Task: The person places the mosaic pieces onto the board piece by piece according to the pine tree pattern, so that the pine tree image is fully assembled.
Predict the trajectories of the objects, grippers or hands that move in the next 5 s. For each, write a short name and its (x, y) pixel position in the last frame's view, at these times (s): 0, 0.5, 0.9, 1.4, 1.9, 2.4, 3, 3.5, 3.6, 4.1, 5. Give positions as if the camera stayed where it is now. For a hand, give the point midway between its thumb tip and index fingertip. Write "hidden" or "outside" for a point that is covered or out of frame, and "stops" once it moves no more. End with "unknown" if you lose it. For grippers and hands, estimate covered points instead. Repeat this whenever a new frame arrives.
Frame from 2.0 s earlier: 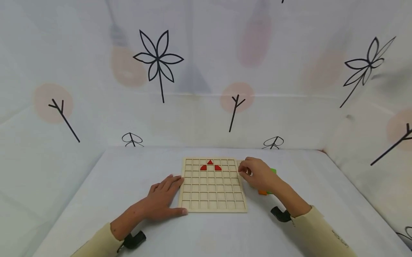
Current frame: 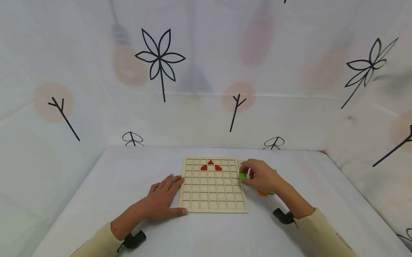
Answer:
green square mosaic tile: (243, 176) (230, 170) (222, 166) (214, 165) (211, 166) stops
right hand: (247, 179) (235, 173) (226, 169) (218, 167) (216, 168) (215, 168) (231, 166) (253, 173) (261, 175) (275, 184) (278, 190)

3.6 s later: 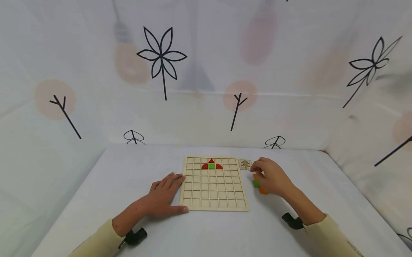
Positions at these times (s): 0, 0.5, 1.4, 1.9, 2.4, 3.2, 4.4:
red rounded mosaic tile: (272, 183) (272, 183) (272, 185) (273, 186) (264, 182) (235, 172) (228, 173)
right hand: (261, 174) (276, 183) (279, 189) (279, 191) (269, 184) (241, 174) (233, 171)

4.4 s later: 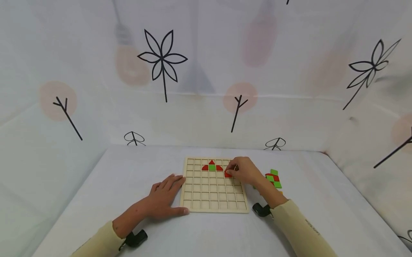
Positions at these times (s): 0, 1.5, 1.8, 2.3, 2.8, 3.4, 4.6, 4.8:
red rounded mosaic tile: (276, 178) (276, 178) (276, 178) (277, 178) (278, 179) (277, 179) (238, 173) (229, 172)
right hand: (233, 172) (268, 172) (280, 173) (284, 179) (284, 182) (283, 181) (244, 173) (236, 173)

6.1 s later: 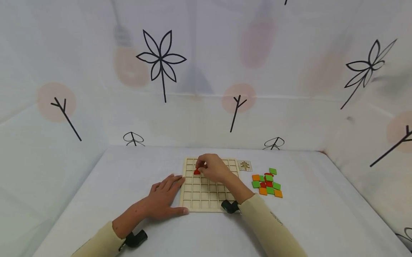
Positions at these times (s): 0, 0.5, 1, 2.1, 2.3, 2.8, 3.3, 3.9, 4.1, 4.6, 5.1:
right hand: (203, 170) (203, 172) (203, 173) (202, 174) (202, 175) (205, 172) (221, 175) (248, 175) (258, 173) (272, 174) (273, 178)

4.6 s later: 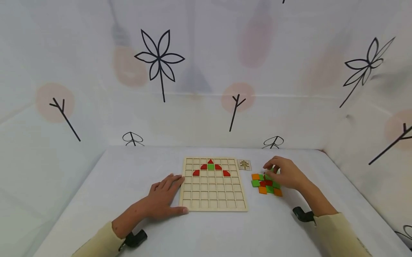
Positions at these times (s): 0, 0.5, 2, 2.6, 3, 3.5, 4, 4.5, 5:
green square mosaic tile: (268, 177) (268, 177) (264, 175) (245, 172) (231, 170) (218, 168) (207, 169) (204, 173) (203, 172)
right hand: (271, 173) (272, 177) (267, 177) (249, 175) (237, 172) (223, 170) (213, 170) stops

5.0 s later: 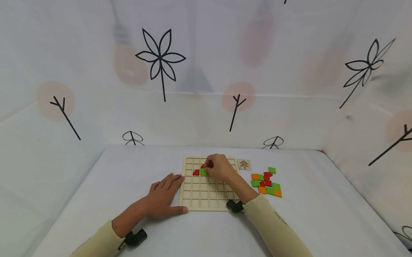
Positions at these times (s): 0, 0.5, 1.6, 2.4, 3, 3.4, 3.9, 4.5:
right hand: (210, 170) (210, 172) (231, 174) (254, 175) (261, 179) (259, 183) stops

